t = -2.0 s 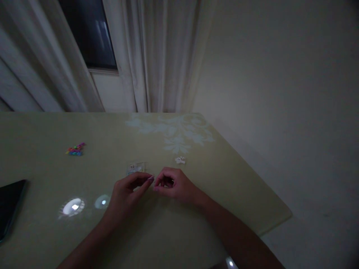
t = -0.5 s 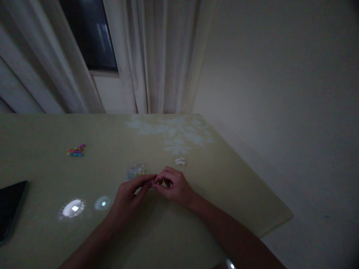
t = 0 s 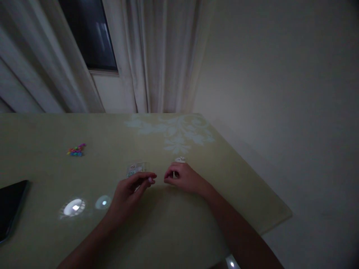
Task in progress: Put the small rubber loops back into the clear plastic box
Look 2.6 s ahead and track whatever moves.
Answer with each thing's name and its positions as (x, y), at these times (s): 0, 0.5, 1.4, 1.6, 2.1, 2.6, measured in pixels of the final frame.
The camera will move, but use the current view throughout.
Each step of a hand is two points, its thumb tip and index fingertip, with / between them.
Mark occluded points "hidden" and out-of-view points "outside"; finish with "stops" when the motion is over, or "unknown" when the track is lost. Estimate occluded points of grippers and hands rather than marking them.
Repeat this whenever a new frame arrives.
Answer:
clear plastic box base: (137, 170) (137, 170) (137, 170) (138, 171) (140, 174) (154, 185)
clear plastic lid with white label: (137, 167) (137, 167) (137, 167) (138, 168) (140, 170) (154, 181)
small white trinket: (180, 160) (180, 160) (180, 160) (179, 161) (176, 163) (159, 182)
left hand: (152, 179)/(154, 177) (153, 181)/(156, 180) (135, 163)/(139, 163) (136, 165)/(142, 162) (141, 180)/(138, 160) (156, 191)/(156, 170)
right hand: (163, 182)/(164, 182) (164, 185)/(165, 184) (173, 162)/(173, 159) (171, 169)/(174, 158) (172, 171)/(171, 160) (158, 195)/(152, 179)

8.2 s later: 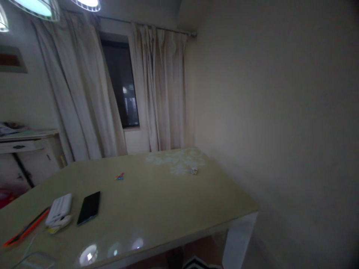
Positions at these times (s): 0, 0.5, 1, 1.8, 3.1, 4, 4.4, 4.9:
clear plastic box base: (194, 172) (194, 172) (194, 172) (168, 195) (163, 192) (163, 195) stops
clear plastic lid with white label: hidden hidden hidden (167, 190) (163, 184) (149, 184) (154, 182) (153, 182)
small white trinket: (194, 170) (194, 170) (194, 170) (169, 191) (183, 174) stops

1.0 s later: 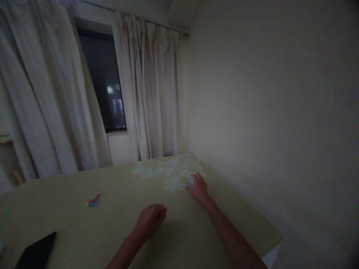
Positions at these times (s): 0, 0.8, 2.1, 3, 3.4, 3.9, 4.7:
clear plastic box base: (192, 183) (162, 221) (156, 217) (156, 224) (161, 224) stops
clear plastic lid with white label: hidden (162, 215) (156, 206) (137, 207) (145, 205) stops
small white trinket: (192, 179) (164, 216) (182, 190) stops
left hand: (164, 219)/(162, 224) (161, 232)/(160, 210) (147, 212)/(155, 199) (141, 207)/(131, 199) (147, 211)/(144, 215) (159, 219)/(162, 220) (157, 226)/(161, 221)
right hand: (190, 188)/(190, 180) (166, 232)/(160, 214) (156, 227)/(158, 206) (152, 232)/(149, 217) (161, 231)/(156, 216) (161, 218)/(157, 220) (158, 231)/(156, 222)

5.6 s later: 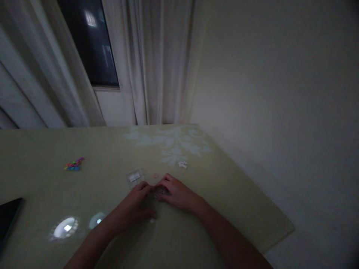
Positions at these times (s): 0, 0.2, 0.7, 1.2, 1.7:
clear plastic box base: (158, 195) (155, 196) (156, 198) (147, 201) (153, 195)
bunch of small rubber loops: (160, 192) (156, 193) (158, 192) (150, 196) (155, 192)
left hand: (153, 210)/(159, 191) (156, 197)/(156, 193) (153, 192)/(153, 196) (139, 223)/(151, 193) (151, 192)/(155, 192)
right hand: (157, 200)/(153, 190) (157, 195)/(156, 193) (160, 186)/(154, 184) (152, 203)/(150, 196) (156, 189)/(153, 189)

